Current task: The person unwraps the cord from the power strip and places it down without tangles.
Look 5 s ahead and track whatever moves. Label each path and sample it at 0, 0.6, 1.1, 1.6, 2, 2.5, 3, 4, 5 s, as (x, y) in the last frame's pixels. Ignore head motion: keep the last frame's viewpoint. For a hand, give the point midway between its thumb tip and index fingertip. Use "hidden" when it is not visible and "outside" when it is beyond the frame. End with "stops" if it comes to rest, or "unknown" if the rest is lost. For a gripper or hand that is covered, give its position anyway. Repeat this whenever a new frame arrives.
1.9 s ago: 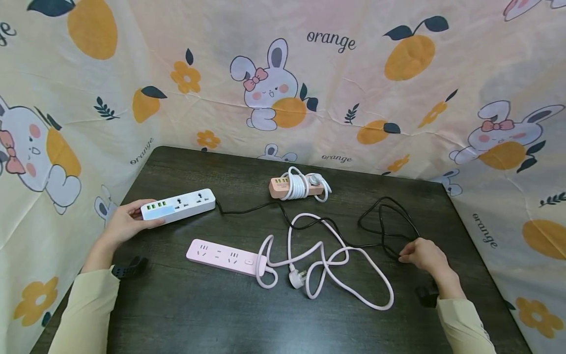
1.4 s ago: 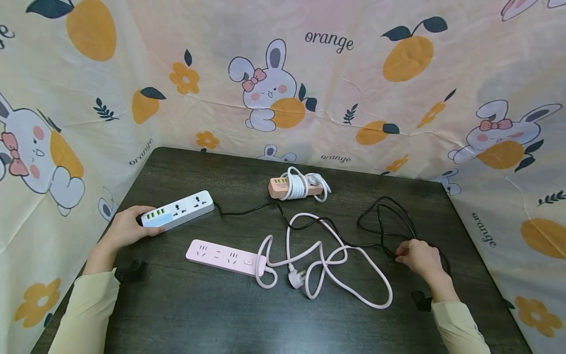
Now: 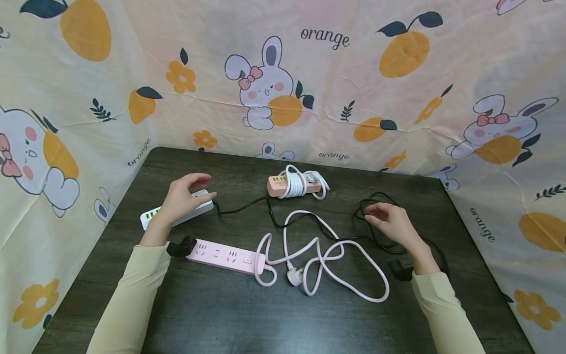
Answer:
peach power strip with white cord: (294, 184) (294, 184) (294, 184) (295, 185) (296, 186) (297, 188) (297, 188) (299, 188) (305, 174)
left hand: (211, 187) (247, 179) (270, 177) (278, 181) (280, 187) (281, 192) (284, 190) (282, 192) (287, 178)
right hand: (366, 215) (342, 194) (328, 183) (324, 177) (322, 177) (319, 175) (325, 173) (324, 172) (333, 162)

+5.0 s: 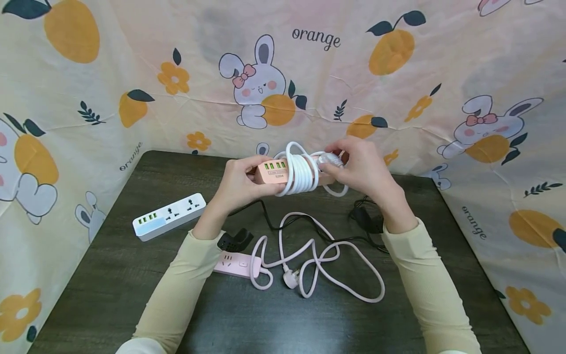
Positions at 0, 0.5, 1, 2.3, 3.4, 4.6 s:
peach power strip with white cord: (297, 172) (298, 179) (300, 182) (300, 185) (288, 176) (278, 171)
left hand: (278, 176) (281, 182) (282, 184) (283, 187) (265, 178) (252, 172)
right hand: (324, 160) (321, 175) (321, 180) (325, 182) (354, 161) (397, 144)

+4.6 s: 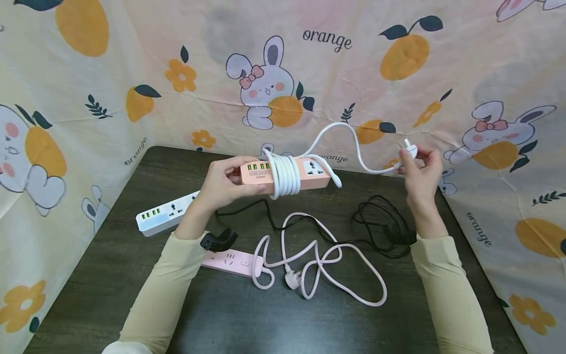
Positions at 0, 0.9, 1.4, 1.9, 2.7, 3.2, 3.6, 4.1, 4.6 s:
peach power strip with white cord: (286, 175) (254, 162) (252, 159) (257, 163) (261, 164) (264, 165) (267, 166) (270, 168) (273, 168)
left hand: (260, 176) (232, 166) (228, 163) (233, 166) (237, 168) (239, 169) (242, 170) (245, 171) (247, 171)
right hand: (407, 150) (562, 217) (486, 251) (447, 264) (441, 264) (440, 251) (416, 233) (361, 215) (311, 202)

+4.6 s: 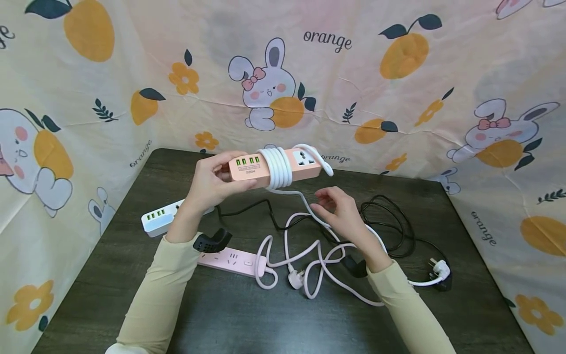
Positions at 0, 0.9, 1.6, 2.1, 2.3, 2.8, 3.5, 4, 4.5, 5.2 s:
peach power strip with white cord: (275, 167) (275, 167) (273, 177) (268, 167) (267, 173) (263, 172) (256, 159) (255, 157) (261, 159) (263, 159)
left hand: (250, 170) (250, 171) (246, 177) (240, 171) (239, 175) (238, 175) (230, 164) (230, 162) (235, 164) (236, 164)
right hand: (313, 202) (291, 196) (338, 166) (337, 211) (345, 181) (403, 165) (385, 254) (395, 272) (392, 268) (354, 225)

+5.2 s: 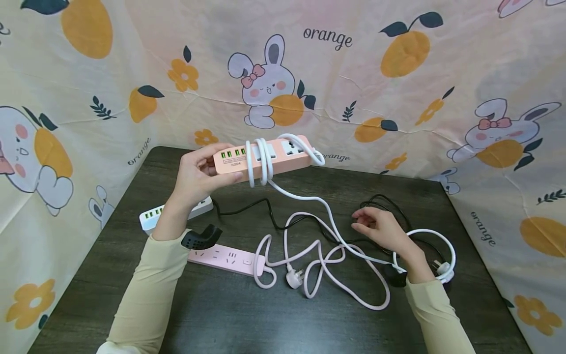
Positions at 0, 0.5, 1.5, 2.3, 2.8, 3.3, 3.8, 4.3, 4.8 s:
peach power strip with white cord: (263, 158) (264, 158) (266, 165) (259, 167) (250, 156) (239, 145) stops
left hand: (235, 163) (235, 162) (237, 168) (228, 169) (225, 161) (213, 151) stops
right hand: (353, 224) (322, 203) (362, 163) (379, 156) (438, 182) (414, 235) (414, 264) (413, 269) (405, 258)

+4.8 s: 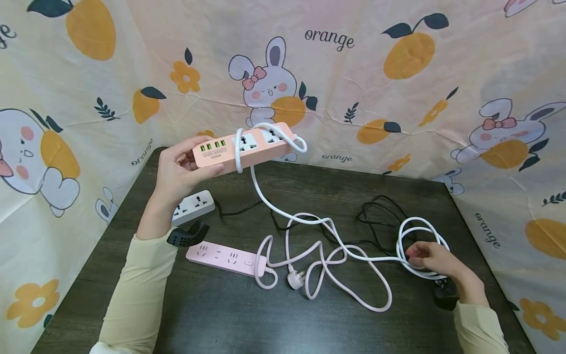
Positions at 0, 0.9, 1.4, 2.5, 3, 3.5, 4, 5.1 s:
peach power strip with white cord: (243, 148) (247, 148) (247, 148) (256, 164) (228, 142) (221, 166) (196, 167) (173, 177)
left hand: (216, 154) (218, 155) (220, 155) (226, 167) (203, 150) (192, 168) (173, 169) (155, 178)
right hand: (408, 260) (374, 231) (324, 221) (332, 178) (358, 233) (432, 175) (491, 191) (428, 223)

